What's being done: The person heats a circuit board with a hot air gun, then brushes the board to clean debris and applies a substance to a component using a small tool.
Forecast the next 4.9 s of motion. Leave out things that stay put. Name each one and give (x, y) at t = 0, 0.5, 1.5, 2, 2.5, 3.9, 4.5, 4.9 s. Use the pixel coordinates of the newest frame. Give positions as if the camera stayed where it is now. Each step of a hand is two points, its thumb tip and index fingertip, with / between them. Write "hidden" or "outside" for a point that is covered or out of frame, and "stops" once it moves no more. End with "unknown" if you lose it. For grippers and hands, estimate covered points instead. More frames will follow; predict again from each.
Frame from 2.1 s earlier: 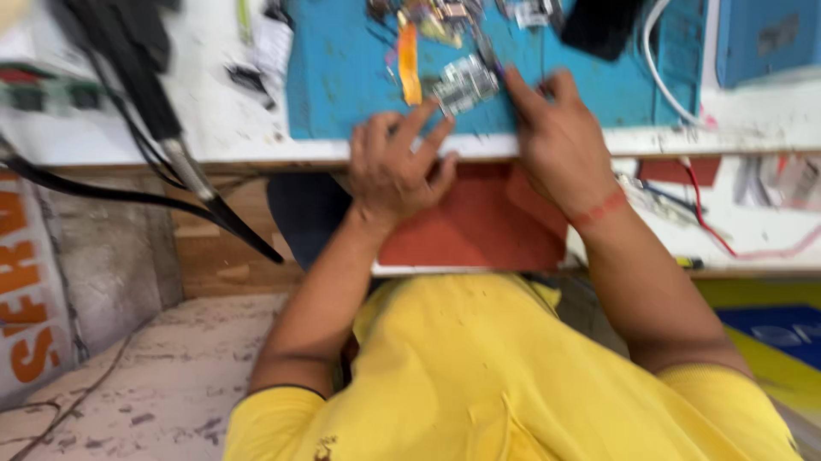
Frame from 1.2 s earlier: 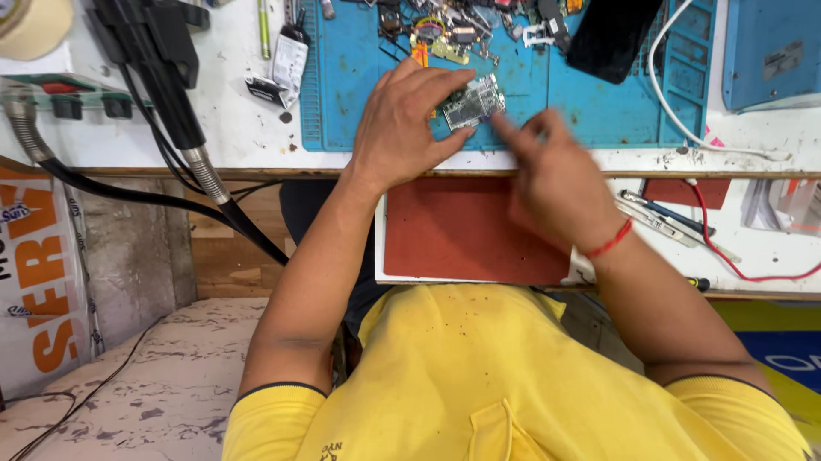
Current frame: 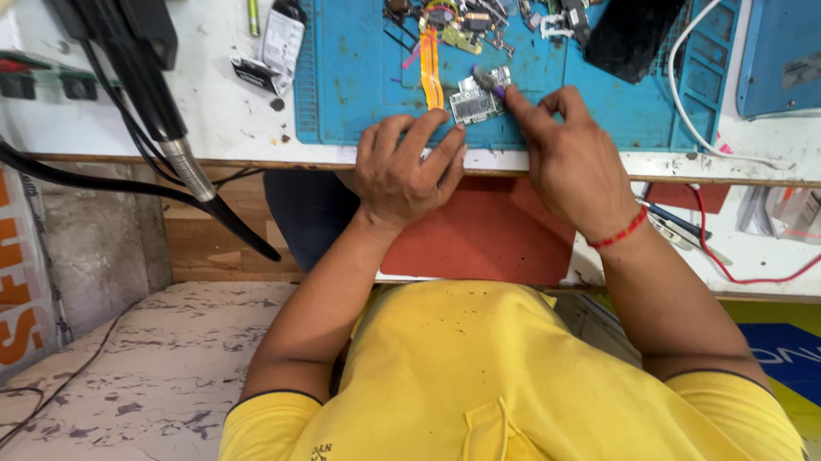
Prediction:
purple toothbrush: (495, 88) (478, 87) (491, 99) (507, 90) (502, 91) (484, 95) (483, 105) (470, 96)
left hand: (459, 148)/(459, 131) (458, 146)/(456, 130) (457, 140)/(457, 122) stops
right hand: (528, 130)/(508, 86) (514, 151)/(493, 87) (522, 150)/(495, 101) (528, 134)/(513, 89) (529, 142)/(507, 95) (509, 154)/(489, 86) (527, 151)/(496, 108) (514, 143)/(484, 93)

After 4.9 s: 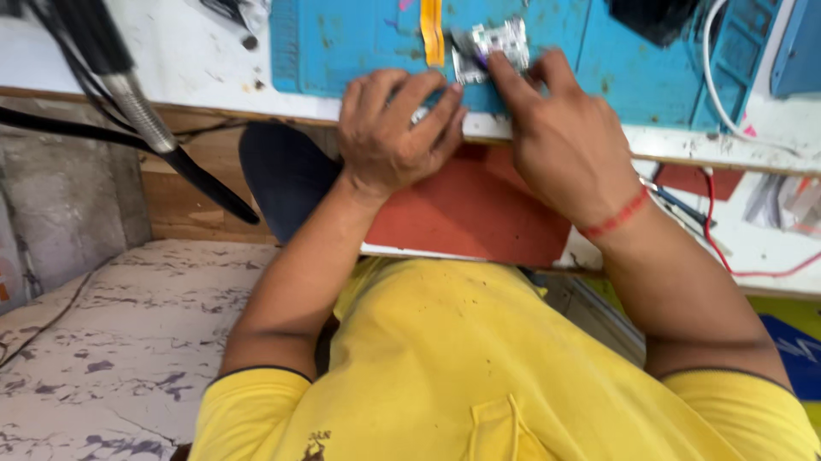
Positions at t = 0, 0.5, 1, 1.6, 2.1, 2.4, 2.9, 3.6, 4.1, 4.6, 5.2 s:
small green phone circuit board: (490, 50) (492, 50) (490, 50) (495, 48) (494, 48) (488, 59) (490, 67) (492, 55) (490, 53) (488, 53) (497, 49)
purple toothbrush: (477, 54) (476, 62) (527, 44) (492, 83) (488, 86) (498, 30) (525, 77) (519, 73) (529, 38) (513, 41) (492, 76)
right hand: (525, 110)/(493, 50) (524, 113)/(492, 59) (550, 93)/(538, 48) (543, 142)/(513, 91) (548, 128)/(518, 76) (536, 77)/(512, 26) (550, 125)/(530, 67) (548, 137)/(520, 74) (560, 94)/(544, 32) (546, 120)/(524, 46) (530, 142)/(504, 78)

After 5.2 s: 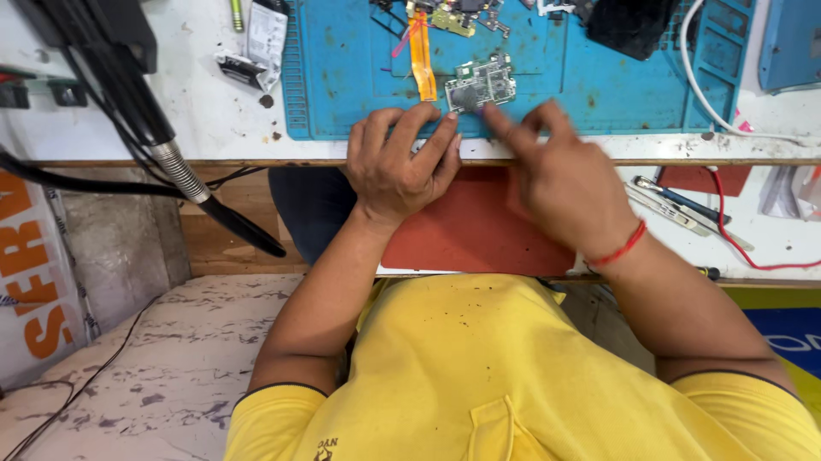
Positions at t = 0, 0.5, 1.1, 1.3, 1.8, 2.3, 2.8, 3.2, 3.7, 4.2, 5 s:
purple toothbrush: (480, 108) (494, 89) (473, 108) (475, 110) (466, 106) (472, 97) (459, 82) (469, 112) (490, 94) (495, 76) (486, 93)
right hand: (520, 164)/(490, 110) (530, 150)/(499, 94) (518, 154)/(486, 102) (512, 172)/(485, 112) (508, 153)/(477, 106) (517, 156)/(485, 102) (500, 143)/(475, 87) (515, 160)/(481, 114) (533, 146)/(494, 94) (545, 130)/(510, 74) (519, 171)/(494, 96)

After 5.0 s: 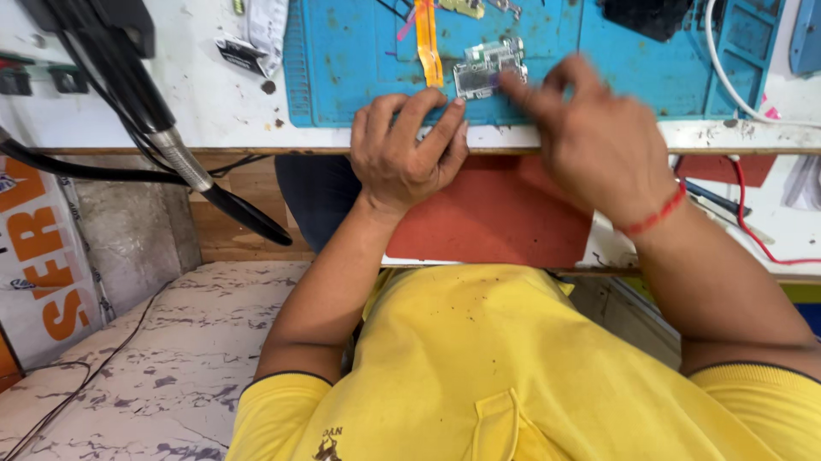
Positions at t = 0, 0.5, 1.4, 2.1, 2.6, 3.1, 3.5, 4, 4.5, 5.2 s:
purple toothbrush: (496, 77) (488, 73) (497, 91) (491, 97) (497, 95) (496, 96) (506, 87) (500, 93) (498, 91) (512, 67)
left hand: (458, 119)/(456, 100) (460, 122)/(460, 104) (458, 118)/(455, 99) (468, 118)/(449, 68) (474, 107)/(461, 60) (474, 112)/(466, 56) (477, 106)/(460, 54) (478, 105)/(462, 53) (472, 104)/(455, 65) (470, 106)/(448, 74)
right hand: (530, 158)/(506, 79) (529, 129)/(498, 67) (543, 128)/(513, 82) (530, 156)/(507, 103) (537, 144)/(506, 96) (531, 152)/(502, 101) (544, 141)/(507, 93) (536, 145)/(504, 98) (535, 144)/(503, 98) (546, 117)/(515, 67)

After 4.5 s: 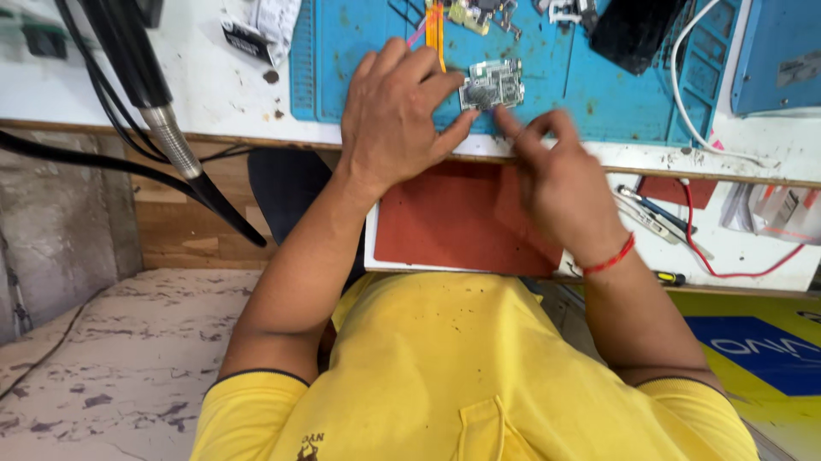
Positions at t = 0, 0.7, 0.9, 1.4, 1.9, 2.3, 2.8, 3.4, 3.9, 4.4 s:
purple toothbrush: (494, 108) (511, 86) (523, 77) (506, 82) (500, 96) (516, 80) (513, 84) (476, 69) (521, 78) (502, 91)
left hand: (471, 117)/(458, 78) (468, 119)/(450, 87) (468, 123)/(453, 90) (471, 122)/(454, 87) (468, 121)/(450, 86) (470, 125)/(454, 89) (466, 128)/(453, 93) (470, 132)/(463, 124) (465, 133)/(448, 133) (467, 131)/(448, 132)
right hand: (525, 160)/(499, 114) (537, 136)/(514, 86) (547, 123)/(533, 77) (536, 134)/(512, 83) (531, 146)/(505, 97) (545, 126)/(528, 83) (540, 130)/(519, 83) (498, 160)/(492, 86) (546, 131)/(529, 79) (536, 152)/(509, 95)

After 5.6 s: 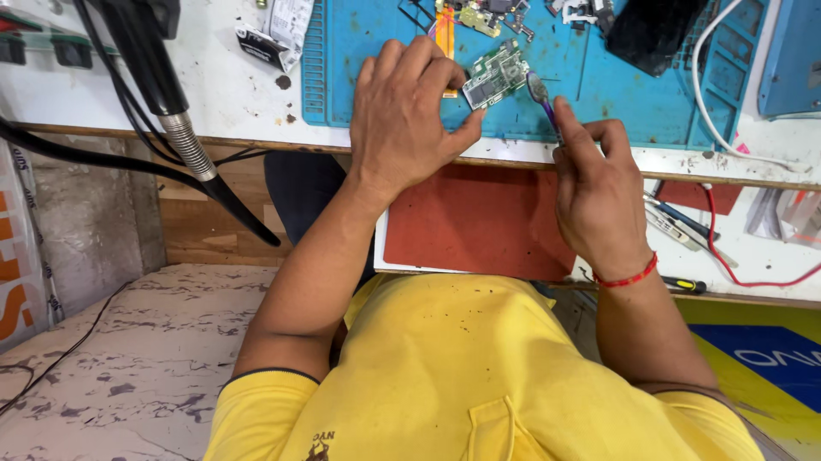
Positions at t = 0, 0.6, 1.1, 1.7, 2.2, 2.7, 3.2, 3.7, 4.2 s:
purple toothbrush: (546, 106) (513, 78) (511, 74) (485, 91) (479, 112) (459, 84) (467, 93) (445, 89) (461, 111)
left hand: (477, 112)/(457, 84) (474, 118)/(460, 83) (468, 116)/(459, 82) (471, 109)/(461, 92) (473, 130)/(469, 114) (429, 117)/(438, 90) (432, 142)/(451, 106) (433, 124)/(446, 105) (452, 129)/(464, 113)
right hand: (563, 153)/(555, 100) (534, 120)/(522, 76) (538, 145)/(519, 75) (510, 141)/(499, 84) (478, 167)/(485, 125) (501, 107)/(498, 59) (506, 108)/(505, 58) (511, 103)/(511, 58) (520, 98)/(512, 53)

